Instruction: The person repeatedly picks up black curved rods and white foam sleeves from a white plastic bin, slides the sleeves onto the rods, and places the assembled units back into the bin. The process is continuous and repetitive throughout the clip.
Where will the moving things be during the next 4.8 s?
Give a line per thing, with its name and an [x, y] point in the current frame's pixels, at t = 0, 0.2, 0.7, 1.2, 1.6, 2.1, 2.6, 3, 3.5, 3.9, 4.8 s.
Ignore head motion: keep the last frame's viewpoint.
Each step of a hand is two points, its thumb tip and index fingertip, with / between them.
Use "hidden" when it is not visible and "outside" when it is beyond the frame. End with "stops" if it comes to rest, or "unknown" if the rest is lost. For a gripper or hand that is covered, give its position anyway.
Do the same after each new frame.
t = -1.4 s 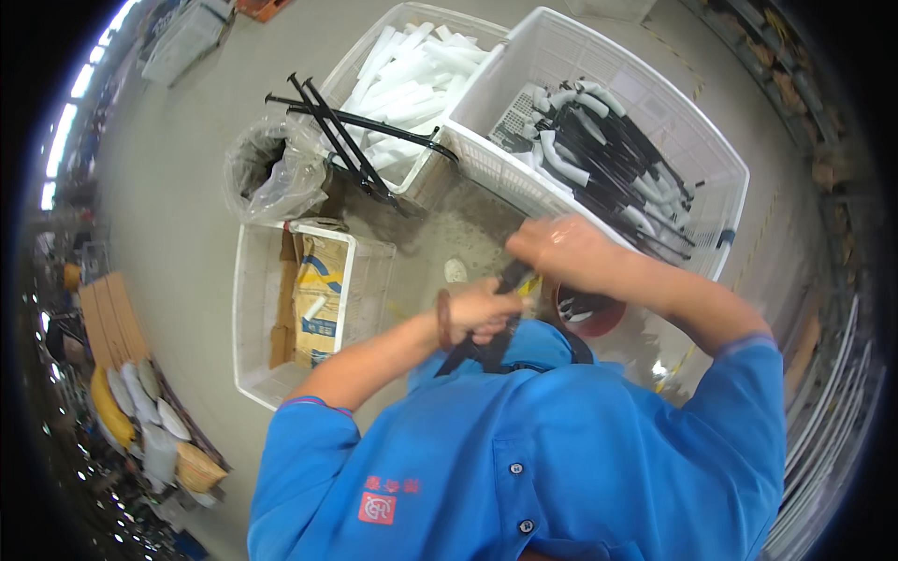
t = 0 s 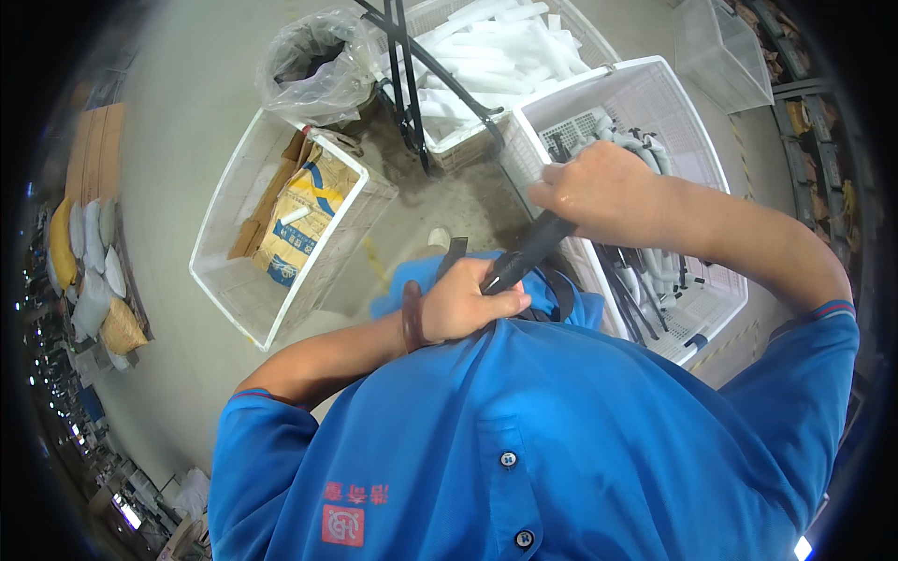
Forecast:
black curved rod: [491, 286] [491, 256] [410, 164] [361, 160] [372, 123] [363, 75] [383, 202] [426, 190] [501, 218] [538, 79] [625, 237]
black foam grip sleeve: [536, 243] [520, 229] [447, 136] [364, 130] [372, 96] [375, 36] [428, 163] [453, 156] hidden hidden hidden
white foam sleeve: hidden hidden hidden hidden [488, 65] [548, 52] [497, 143] [565, 133] [567, 192] [634, 23] [589, 188]
left hand: [526, 300]/[516, 301] [525, 278]/[516, 280] [443, 177]/[432, 191] [377, 168]/[376, 174] [388, 126]/[388, 132] [378, 92]/[376, 96] [403, 211]/[393, 221] [441, 207]/[427, 210] [512, 254]/[510, 238] [575, 90]/[564, 87] [324, 264]/[326, 268]
right hand: [561, 215]/[554, 204] [547, 235]/[547, 213] [482, 111]/[474, 98] [506, 90]/[504, 80] [497, 70]/[493, 56] [544, 57]/[541, 27] [491, 153]/[493, 123] [575, 157]/[578, 110] [602, 186]/[602, 170] [530, 166]/[567, 122] [607, 229]/[615, 219]

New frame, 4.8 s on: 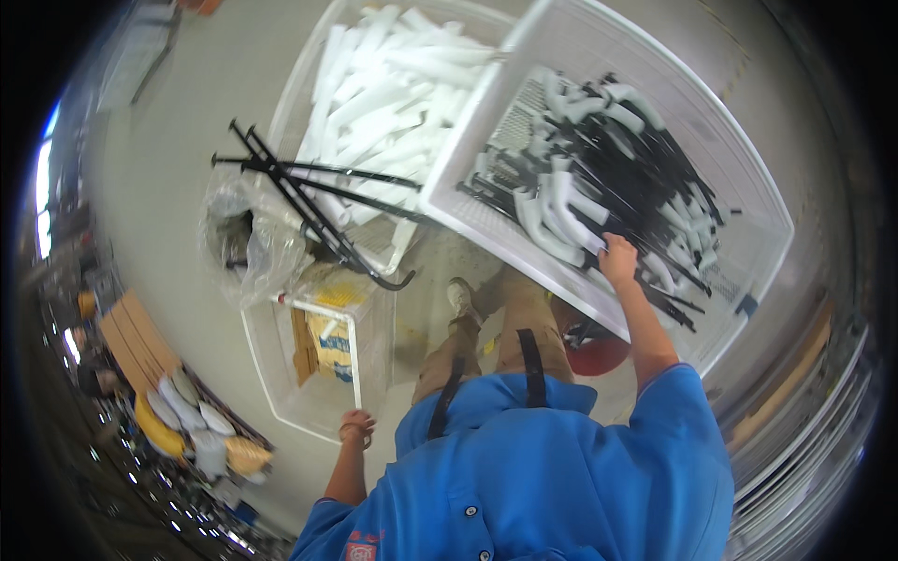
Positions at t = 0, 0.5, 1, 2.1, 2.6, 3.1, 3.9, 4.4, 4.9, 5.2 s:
black curved rod: [622, 261] [555, 257] hidden hidden hidden hidden hidden hidden hidden hidden
white foam sleeve: [563, 208] [524, 215] hidden hidden hidden hidden hidden hidden hidden hidden
black curved rod: [297, 203] [297, 203] [279, 189] [451, 376] [456, 383] [451, 382] [542, 372] [573, 405] [557, 417] [542, 417]
black foam grip sleeve: hidden hidden hidden hidden hidden [575, 323] [661, 413] [671, 452] [670, 438] [664, 435]
left hand: [365, 405]/[368, 407] [447, 414]/[449, 411] [394, 412]/[392, 409] [478, 395]/[471, 395] [490, 391]/[481, 392] [488, 388]/[475, 391] [555, 415]/[539, 421] [578, 455]/[558, 452] [563, 464]/[546, 459] [548, 463]/[534, 458]
right hand: [601, 251]/[606, 234] [355, 252]/[361, 239] [375, 249]/[372, 229] [569, 330]/[576, 319] [564, 311]/[568, 312] [572, 315]/[581, 320] [654, 406]/[663, 406] [677, 454]/[678, 448] [677, 440]/[677, 431] [672, 437]/[671, 429]

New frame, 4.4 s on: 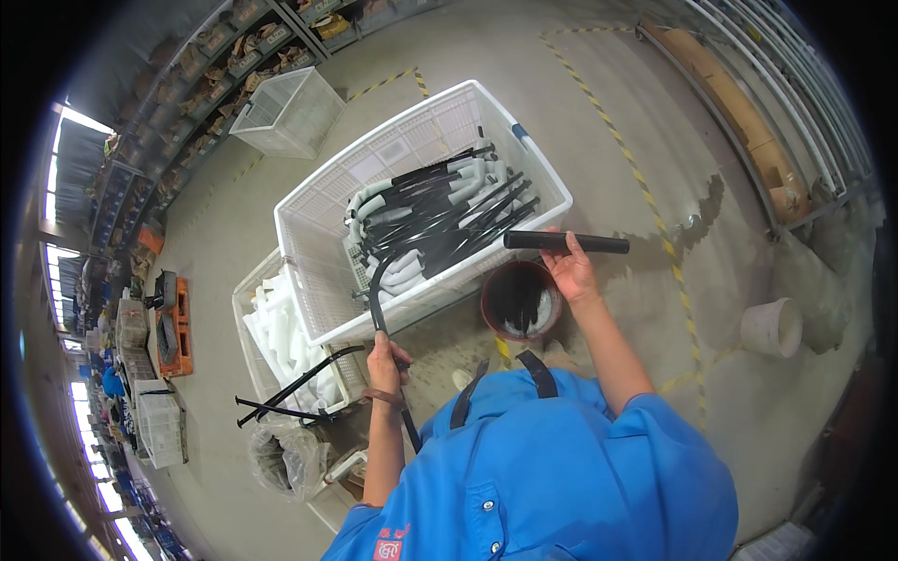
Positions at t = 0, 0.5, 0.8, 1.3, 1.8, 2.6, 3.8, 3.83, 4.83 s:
black curved rod: [379, 323] [384, 340] [382, 351] [394, 358] [395, 361] [420, 361] [352, 448] [345, 446] [334, 462]
black foam grip sleeve: [567, 243] [557, 243] [539, 249] [491, 261] [511, 241] [507, 241] [365, 410] [354, 409] [327, 433]
left hand: [374, 331]/[400, 354] [379, 348]/[405, 369] [379, 361]/[407, 380] [395, 367]/[413, 383] [401, 368]/[414, 382] [424, 369]/[417, 374] [390, 431]/[397, 439] [379, 430]/[386, 441] [349, 436]/[361, 441]
right hand: [570, 234]/[564, 233] [559, 234]/[551, 232] [541, 240]/[534, 240] [513, 248]/[507, 255] [503, 225]/[498, 233] [489, 231]/[488, 240] [362, 405]/[358, 408] [349, 406]/[344, 409] [314, 426]/[307, 432]

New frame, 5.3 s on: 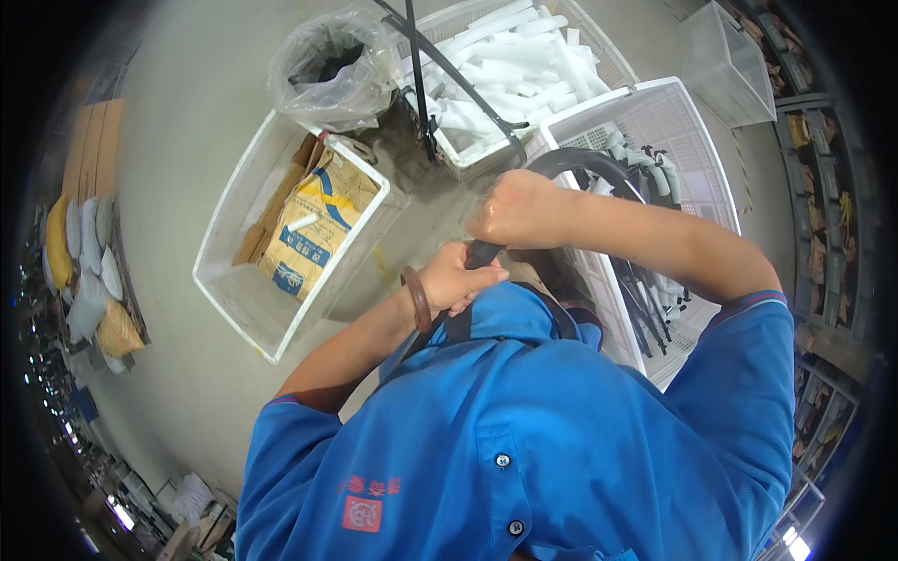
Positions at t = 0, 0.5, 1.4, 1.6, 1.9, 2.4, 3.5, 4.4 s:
black curved rod: [474, 261] [376, 206] [384, 114] [390, 111] [427, 191] [486, 246] [539, 267] [640, 268]
black foam grip sleeve: [500, 229] [381, 155] [378, 64] [395, 51] [460, 131] [535, 178] hidden [631, 256]
white foam sleeve: hidden hidden [554, 71] [575, 65] [564, 113] [644, 170] [652, 234] [604, 202]
left hand: [506, 272]/[495, 276] [392, 204]/[388, 219] [400, 112]/[402, 124] [409, 110]/[406, 122] [454, 193]/[444, 195] [522, 261]/[505, 260] [556, 289]/[553, 275] [361, 264]/[355, 266]
right hand: [503, 241]/[505, 227] [530, 110]/[525, 96] [578, 83]/[570, 63] [592, 82]/[590, 56] [565, 123]/[564, 87] [656, 210]/[668, 179] [607, 257]/[602, 234] [641, 273]/[648, 265]

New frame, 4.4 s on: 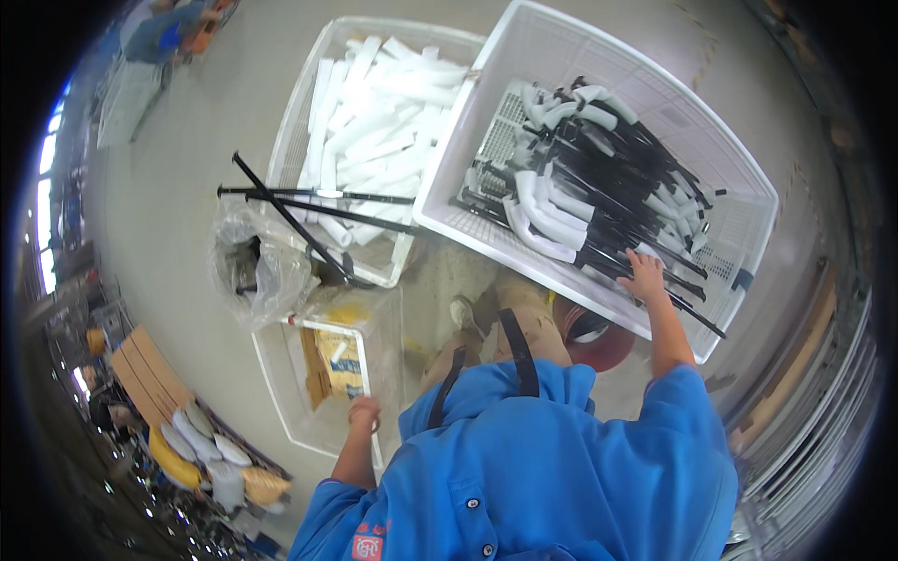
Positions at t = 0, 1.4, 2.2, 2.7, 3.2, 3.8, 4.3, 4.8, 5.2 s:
black curved rod: [344, 215] [399, 324] [420, 385] [448, 389] [540, 371] [570, 406] [565, 426] [554, 438] [563, 468]
black foam grip sleeve: hidden hidden hidden [590, 365] [639, 414] [655, 436] [667, 474] [655, 485] [629, 460]
left hand: [382, 400]/[380, 402] [403, 387]/[387, 371] [446, 390]/[441, 403] [473, 389]/[466, 401] [561, 396]/[542, 414] [587, 442]/[559, 454] [579, 460]/[553, 468] [567, 469]/[543, 479] [579, 480]/[558, 487]
right hand: [620, 269]/[626, 253] [495, 380]/[499, 374] [580, 330]/[584, 323] [581, 354]/[579, 351] [633, 418]/[643, 406] [647, 441]/[661, 433] [648, 461]/[668, 457] [652, 475]/[639, 461] [614, 456]/[623, 451]

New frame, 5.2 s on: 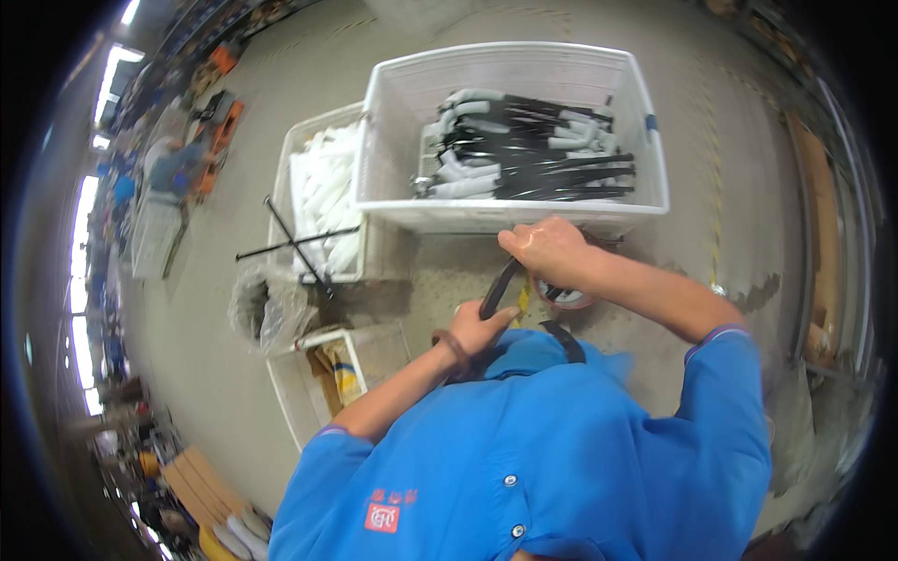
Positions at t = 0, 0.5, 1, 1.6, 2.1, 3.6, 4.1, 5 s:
black curved rod: [490, 304] [444, 313] [352, 293] [325, 302] [349, 286] [305, 313] [266, 302] [279, 347]
black foam grip sleeve: [554, 252] [506, 210] [372, 185] [311, 243] [341, 252] [297, 301] [250, 274] [252, 300]
white foam sleeve: hidden hidden hidden hidden hidden [352, 180] [321, 166] [349, 182]
left hand: [508, 303]/[491, 325] [459, 328]/[458, 337] [379, 315]/[374, 329] [345, 292]/[345, 304] [364, 281]/[361, 284] [308, 304]/[312, 311] [270, 291]/[276, 301] [280, 330]/[289, 345]
right hand: [527, 251]/[527, 236] [540, 228]/[526, 197] [393, 188]/[389, 172] [297, 210]/[293, 208] [351, 242]/[338, 234] [349, 193]/[342, 193] [335, 157]/[320, 153] [368, 179]/[346, 169]

